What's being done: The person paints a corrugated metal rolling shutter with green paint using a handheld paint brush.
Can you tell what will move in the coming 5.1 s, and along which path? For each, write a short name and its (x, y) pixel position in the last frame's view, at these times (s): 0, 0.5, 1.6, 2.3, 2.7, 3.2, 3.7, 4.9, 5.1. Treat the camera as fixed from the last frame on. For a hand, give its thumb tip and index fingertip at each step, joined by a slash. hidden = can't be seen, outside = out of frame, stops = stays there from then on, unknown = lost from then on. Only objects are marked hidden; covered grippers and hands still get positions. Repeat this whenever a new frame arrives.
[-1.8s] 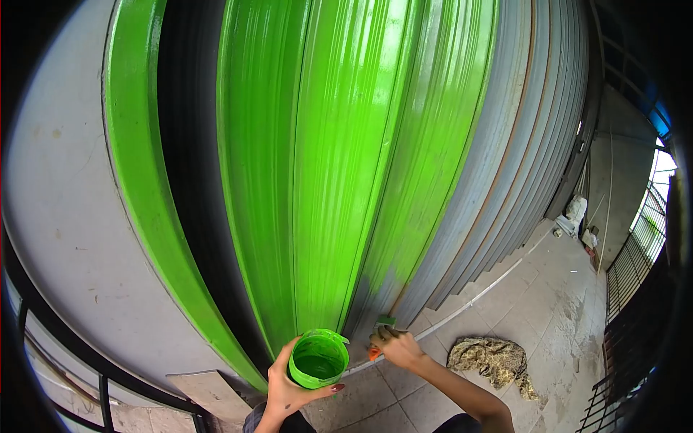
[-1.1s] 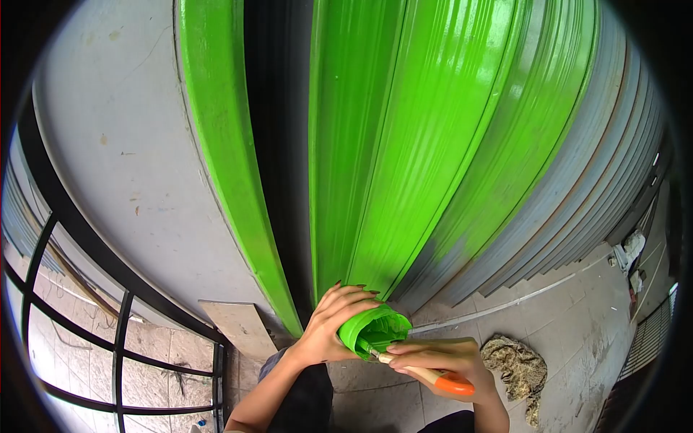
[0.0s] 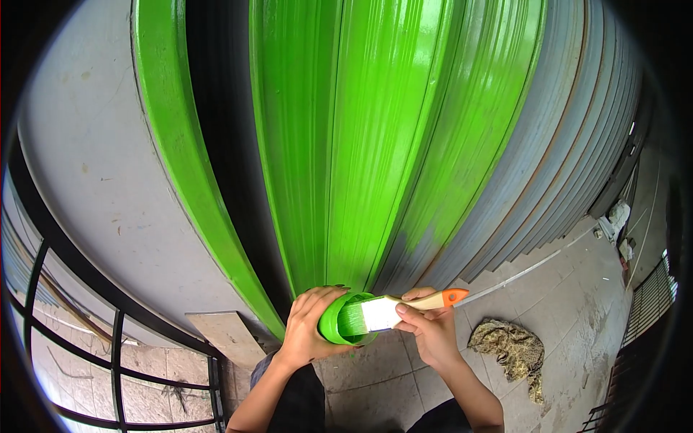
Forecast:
paint brush with orange-tipped handle: (403, 307) (460, 276) (451, 235) (445, 228) (419, 304) (511, 194) (453, 194) (392, 285) (393, 284)
right hand: (398, 310)/(402, 297) (450, 280)/(455, 273) (444, 239)/(450, 241) (443, 227)/(445, 231) (420, 308)/(421, 309) (506, 200)/(508, 194) (454, 194)/(458, 193) (386, 296)/(386, 294) (392, 287)/(391, 284)

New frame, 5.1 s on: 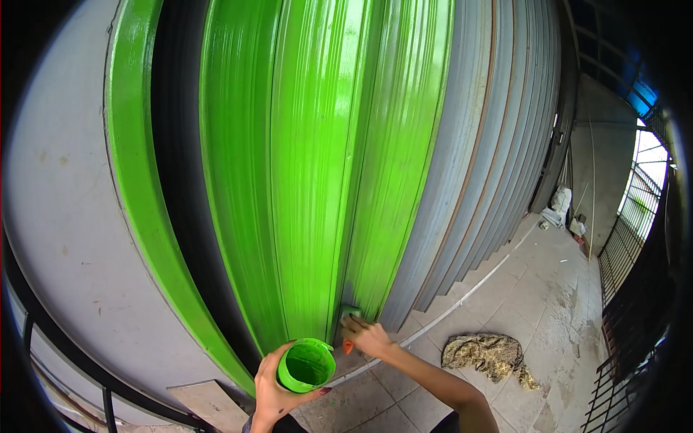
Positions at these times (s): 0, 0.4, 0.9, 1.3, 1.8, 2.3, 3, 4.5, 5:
paint brush with orange-tipped handle: (350, 329) (350, 319) (356, 304) (346, 348) (354, 302) (364, 330) (397, 313) (458, 180) (396, 338)
left hand: (324, 388)/(294, 346) (324, 390)/(295, 349) (325, 392)/(293, 349) (326, 390)/(294, 348) (327, 387)/(296, 347) (325, 394)/(294, 351) (329, 386)/(298, 346) (337, 384)/(306, 344) (338, 387)/(307, 347)
right hand: (350, 332)/(348, 330) (346, 325)/(348, 324) (353, 308)/(352, 307) (345, 353)/(342, 350) (351, 304)/(351, 306) (364, 335)/(362, 333) (395, 315)/(397, 316) (451, 181)/(450, 183) (398, 334)/(396, 336)

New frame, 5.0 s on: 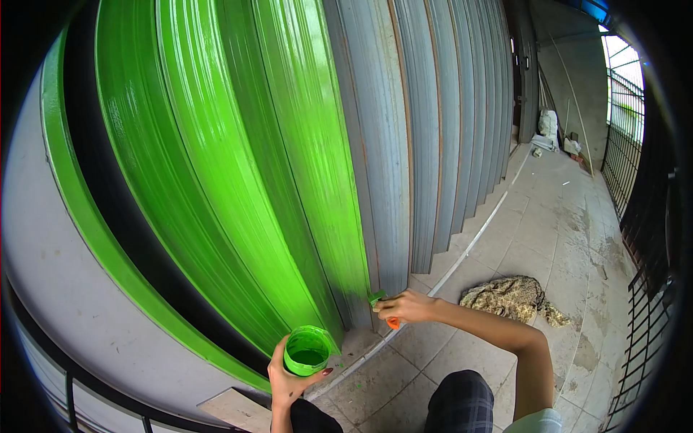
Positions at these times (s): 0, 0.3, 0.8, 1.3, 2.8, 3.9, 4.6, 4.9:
green paint container: (306, 352) (307, 350) (310, 351) (305, 353) (288, 365) (258, 378) (274, 374) (272, 374)
paint brush with orange-tipped handle: (384, 311) (382, 167) (373, 303) (328, 222) (371, 337) (375, 280) (358, 304) (358, 308)
left hand: (329, 371)/(294, 338) (330, 369)/(295, 336) (329, 369)/(293, 337) (325, 374)/(291, 338) (312, 385)/(274, 350) (267, 382)/(243, 366) (273, 375)/(254, 358) (270, 375)/(250, 359)
right hand: (386, 306)/(383, 309) (376, 169)/(374, 173) (383, 303)/(374, 304) (322, 222)/(327, 225) (373, 343)/(372, 342) (389, 288)/(388, 286) (379, 311)/(366, 305) (380, 317)/(365, 309)

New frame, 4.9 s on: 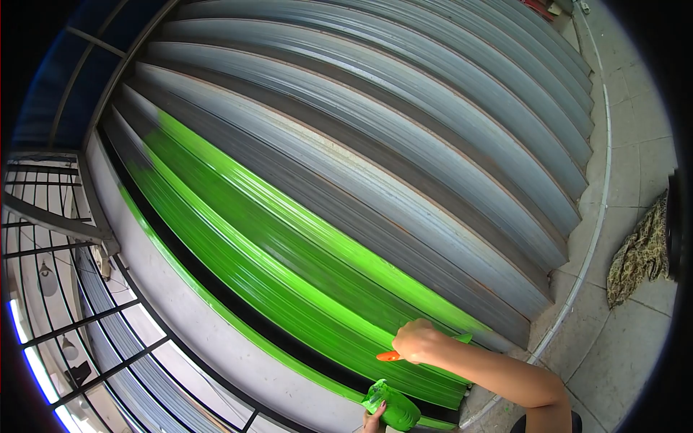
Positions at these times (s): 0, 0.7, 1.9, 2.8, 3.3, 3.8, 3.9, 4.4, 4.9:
green paint container: (392, 405) (397, 358) (403, 375) (382, 370) (375, 373) (372, 374) (373, 374) (379, 372) (379, 373)
paint brush with orange-tipped handle: (396, 355) (402, 312) (394, 374) (425, 334) (454, 356) (471, 367) (466, 362) (424, 329) (422, 326)
left hand: (385, 405)/(379, 395) (411, 374)/(390, 347) (413, 386)/(392, 359) (393, 379)/(374, 365) (386, 381)/(363, 368) (383, 384)/(363, 369) (385, 383)/(365, 368) (391, 381)/(370, 366) (392, 382)/(370, 367)
right hand: (417, 359)/(411, 354) (398, 321)/(396, 312) (393, 381)/(388, 378) (423, 337)/(418, 333) (455, 360)/(454, 360) (468, 367)/(466, 368) (464, 362)/(460, 362) (423, 331)/(420, 332) (421, 327)/(418, 328)

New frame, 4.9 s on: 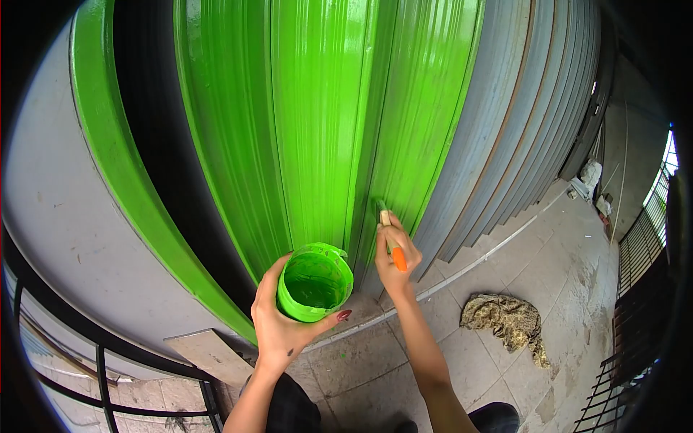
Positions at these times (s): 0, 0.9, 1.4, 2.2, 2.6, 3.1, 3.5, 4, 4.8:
green paint container: (314, 283) (318, 284) (314, 286) (299, 291) (314, 290) (314, 292) (312, 294) (312, 293) (338, 327)
paint brush with orange-tipped handle: (390, 234) (362, 281) (370, 272) (356, 299) (351, 315) (351, 313) (350, 312) (379, 300) (355, 331)
left hand: (341, 312)/(291, 260) (343, 313)/(297, 260) (341, 315)/(292, 262) (332, 322)/(280, 268) (346, 322)/(295, 269) (347, 323)/(295, 272) (345, 325)/(294, 273) (343, 328)/(297, 276) (343, 348)/(334, 303)
right hand: (380, 232)/(383, 232) (360, 285)/(359, 288) (363, 269)/(367, 273) (353, 304)/(354, 306) (348, 320)/(348, 320) (347, 319)/(350, 319) (345, 318)/(348, 320) (372, 299)/(375, 303) (355, 341)/(340, 331)

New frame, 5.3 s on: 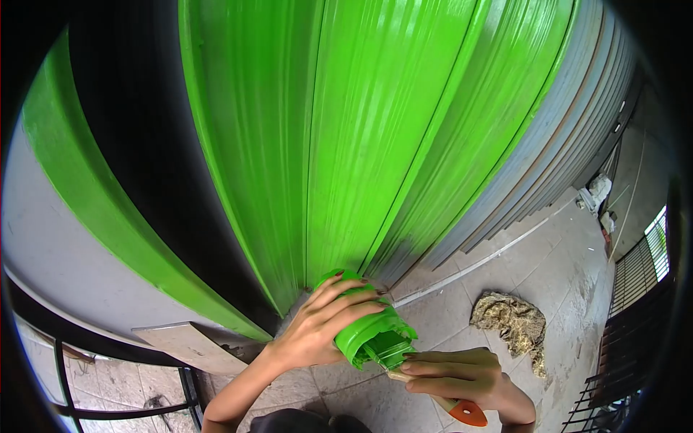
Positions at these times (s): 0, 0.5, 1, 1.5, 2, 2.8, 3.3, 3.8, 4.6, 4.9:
green paint container: (366, 323) (338, 327) (340, 329) (344, 336) (347, 339) (347, 332) (326, 345) (309, 353) stops
paint brush with orange-tipped handle: (422, 385) (389, 386) (376, 393) (407, 349) (399, 354) (390, 352) (381, 312) (365, 300) (383, 308) (382, 304)
left hand: (364, 346)/(380, 306) (345, 348)/(345, 327) (346, 350)/(344, 335) (350, 353)/(341, 314) (348, 357)/(340, 316) (359, 353)/(338, 313) (345, 363)/(317, 328) (329, 371)/(302, 337) stops
right hand: (421, 392)/(409, 384) (382, 389)/(382, 379) (375, 392)/(371, 383) (393, 355)/(409, 343) (402, 371)/(402, 362) (400, 368)/(394, 364) (371, 326)/(378, 318) (352, 312)/(360, 302) (378, 325)/(382, 310) (376, 319)/(378, 309)

